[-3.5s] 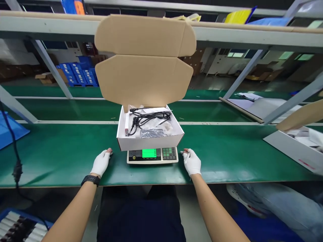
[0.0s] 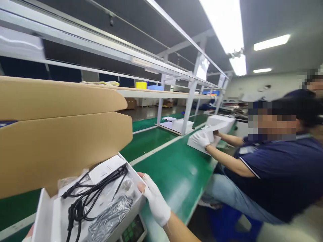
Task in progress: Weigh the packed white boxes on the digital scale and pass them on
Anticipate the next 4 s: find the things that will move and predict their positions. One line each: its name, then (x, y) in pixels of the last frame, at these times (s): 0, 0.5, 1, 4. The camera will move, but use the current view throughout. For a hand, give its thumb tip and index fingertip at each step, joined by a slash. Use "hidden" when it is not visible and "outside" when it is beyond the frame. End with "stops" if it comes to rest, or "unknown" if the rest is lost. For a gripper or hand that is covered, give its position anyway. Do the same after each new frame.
white cardboard box with brown lid interior: (83, 192) (172, 185) (169, 180) hidden
white pen: hidden (237, 210) (207, 196) hidden
right hand: (142, 182)/(138, 174) (219, 199)/(211, 190) (199, 182)/(198, 175) unknown

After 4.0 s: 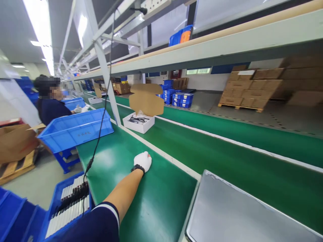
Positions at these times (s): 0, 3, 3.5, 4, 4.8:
white cardboard box with brown lid interior: (141, 118) hidden (104, 186) outside outside
left hand: (150, 155)/(148, 157) (113, 146)/(120, 149) unknown

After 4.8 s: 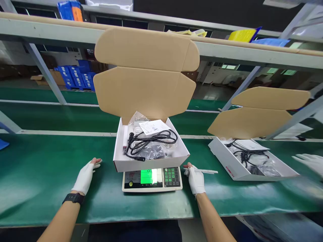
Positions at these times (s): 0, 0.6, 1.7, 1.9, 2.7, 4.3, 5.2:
white pen: (202, 171) (171, 112) (125, 120) (125, 120) (133, 105) (167, 140) (241, 211)
left hand: (95, 157)/(100, 158) (97, 140)/(102, 143) (107, 106)/(113, 116) (106, 106)/(113, 116) (107, 107)/(114, 116) (132, 144)/(133, 145) unknown
right hand: (188, 161)/(184, 167) (150, 112)/(153, 117) (117, 115)/(121, 119) (118, 115)/(121, 119) (117, 108)/(122, 109) (154, 129)/(153, 127) (205, 160)/(201, 151)

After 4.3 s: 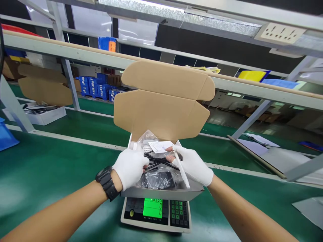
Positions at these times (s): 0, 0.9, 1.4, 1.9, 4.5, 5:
white cardboard box with brown lid interior: (160, 161) (159, 158) (205, 220) (255, 213) (260, 197) (260, 197)
white cardboard box with brown lid interior: (39, 106) hidden hidden hidden (72, 203) (158, 162)
white pen: (182, 170) outside outside outside outside (161, 234)
right hand: (168, 155)/(167, 152) (225, 203)/(219, 189) outside (255, 238)/(252, 223) outside/(106, 237) (197, 183)/(198, 188)

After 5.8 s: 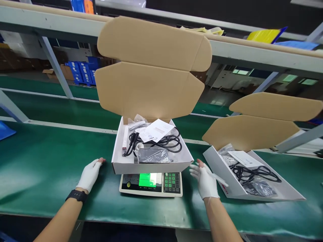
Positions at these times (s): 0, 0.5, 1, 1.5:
white pen: (216, 177) (177, 113) (129, 122) (129, 123)
left hand: (102, 158)/(105, 160) (90, 141)/(95, 143) (109, 103)/(114, 112) (110, 104)/(115, 114)
right hand: (199, 160)/(195, 160) (158, 111)/(159, 121) (118, 115)/(121, 117) (118, 115)/(121, 118)

